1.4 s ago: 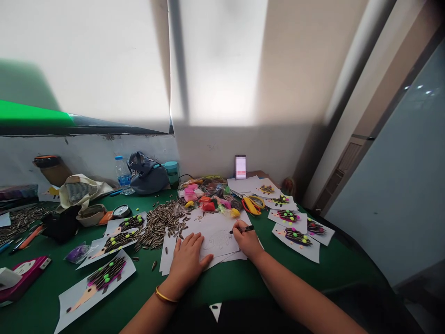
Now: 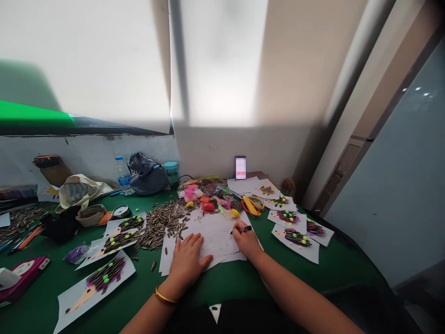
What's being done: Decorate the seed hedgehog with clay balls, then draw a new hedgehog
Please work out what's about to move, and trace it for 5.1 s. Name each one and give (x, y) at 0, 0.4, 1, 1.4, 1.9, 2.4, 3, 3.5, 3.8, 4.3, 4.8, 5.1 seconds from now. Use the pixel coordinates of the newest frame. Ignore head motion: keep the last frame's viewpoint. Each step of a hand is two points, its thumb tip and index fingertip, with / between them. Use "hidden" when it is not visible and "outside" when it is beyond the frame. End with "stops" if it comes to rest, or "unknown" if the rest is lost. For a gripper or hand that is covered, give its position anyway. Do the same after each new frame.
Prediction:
left hand: (209, 255)/(205, 238) (209, 256)/(205, 238) (210, 255)/(204, 238) (210, 255)/(204, 238) (209, 256)/(205, 238) (207, 256)/(202, 233) (207, 257)/(202, 235) (211, 267)/(204, 235) (209, 271)/(205, 235) (207, 263)/(205, 236) stops
right hand: (236, 230)/(235, 233) (237, 230)/(236, 234) (237, 232)/(236, 235) (238, 230)/(236, 234) (236, 231)/(235, 235) (237, 224)/(236, 224) (246, 233)/(240, 223) (252, 233)/(243, 224) (233, 260)/(229, 238) (235, 253)/(229, 241) (238, 244)/(234, 233) (246, 239)/(236, 232)

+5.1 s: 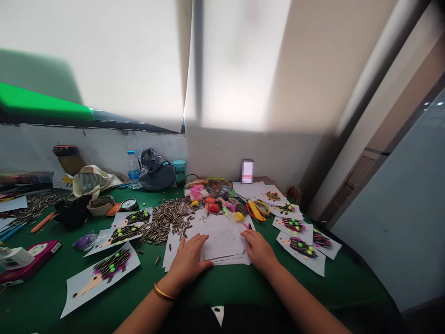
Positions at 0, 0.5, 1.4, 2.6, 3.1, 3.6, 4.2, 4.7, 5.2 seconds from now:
small bag of peach clay: hidden hidden (219, 195) (222, 239) (220, 238) (223, 232) (221, 234) (218, 233) (216, 225)
left hand: (210, 263)/(209, 236) (210, 264)/(210, 237) (209, 255)/(208, 236) (223, 242)/(219, 239) (219, 243)/(220, 234) (222, 231)/(222, 236) (223, 235)/(221, 239) (216, 230)/(216, 236) (215, 227)/(214, 221)
right hand: (250, 243)/(240, 234) (246, 229)/(241, 220) (222, 194)/(223, 197) (221, 241)/(223, 242) (223, 236)/(224, 242) (223, 238)/(223, 236) (221, 236)/(224, 237) (220, 232)/(223, 238) (218, 230)/(222, 236)

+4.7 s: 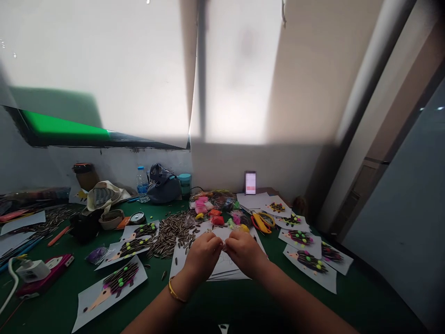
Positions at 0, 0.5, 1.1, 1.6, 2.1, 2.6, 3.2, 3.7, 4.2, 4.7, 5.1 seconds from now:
small white paper with hedgehog outline: (225, 264) (225, 264) (225, 264) (225, 264) (225, 264) (225, 264) (225, 264) (225, 264) (225, 264) (225, 264) (228, 256)
small bag of peach clay: (223, 245) (221, 238) (232, 231) (230, 235) (227, 242) (230, 229) (232, 234) (227, 226) stops
small pinch of peach clay: hidden hidden (213, 228) (217, 235) (223, 241) (211, 235) (211, 236) (216, 241) (215, 244) (223, 252) (214, 247)
left hand: (221, 243)/(221, 248) (221, 239)/(220, 233) (214, 227)/(215, 227) (220, 237)/(220, 232) (223, 244)/(226, 242) (212, 234)/(211, 232) (212, 237)/(212, 234) (218, 243)/(218, 241) (220, 244)/(218, 242) (227, 253)/(224, 260) (215, 247)/(216, 250)
right hand: (226, 245)/(229, 250) (224, 242)/(228, 249) (233, 235)/(230, 231) (229, 236)/(227, 234) (227, 241)/(225, 243) (237, 238)/(228, 231) (246, 247)/(237, 241) (239, 239)/(231, 230) (240, 240)/(232, 233) (226, 256)/(222, 253) (247, 248)/(240, 241)

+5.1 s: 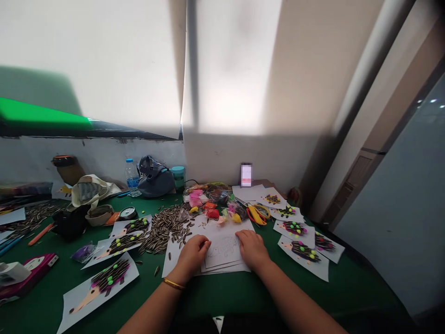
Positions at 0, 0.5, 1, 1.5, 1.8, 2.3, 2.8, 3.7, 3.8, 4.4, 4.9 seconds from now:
small pinch of peach clay: (209, 241) (207, 236) (202, 234) (206, 235) (204, 235) (203, 235) (201, 235) (206, 234) (206, 235) (204, 236) (202, 233)
left hand: (209, 241)/(210, 244) (209, 239)/(210, 233) (205, 233)/(205, 234) (208, 237)/(206, 233) (206, 235)/(206, 238) (205, 234)/(205, 240) (206, 235)/(204, 239) (206, 236)/(208, 235) (205, 236)/(208, 236) (206, 236)/(207, 237) (203, 234)/(205, 231)

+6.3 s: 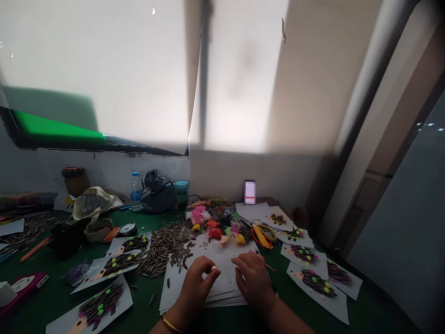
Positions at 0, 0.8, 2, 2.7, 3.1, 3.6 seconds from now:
small pinch of peach clay: (214, 268) (220, 273) (223, 273) stops
left hand: (219, 269)/(216, 273) (223, 275)/(222, 286) (223, 272)/(221, 278) (224, 274)/(222, 275) stops
right hand: (239, 269)/(231, 262) (222, 279)/(219, 274) (225, 276)/(224, 273) stops

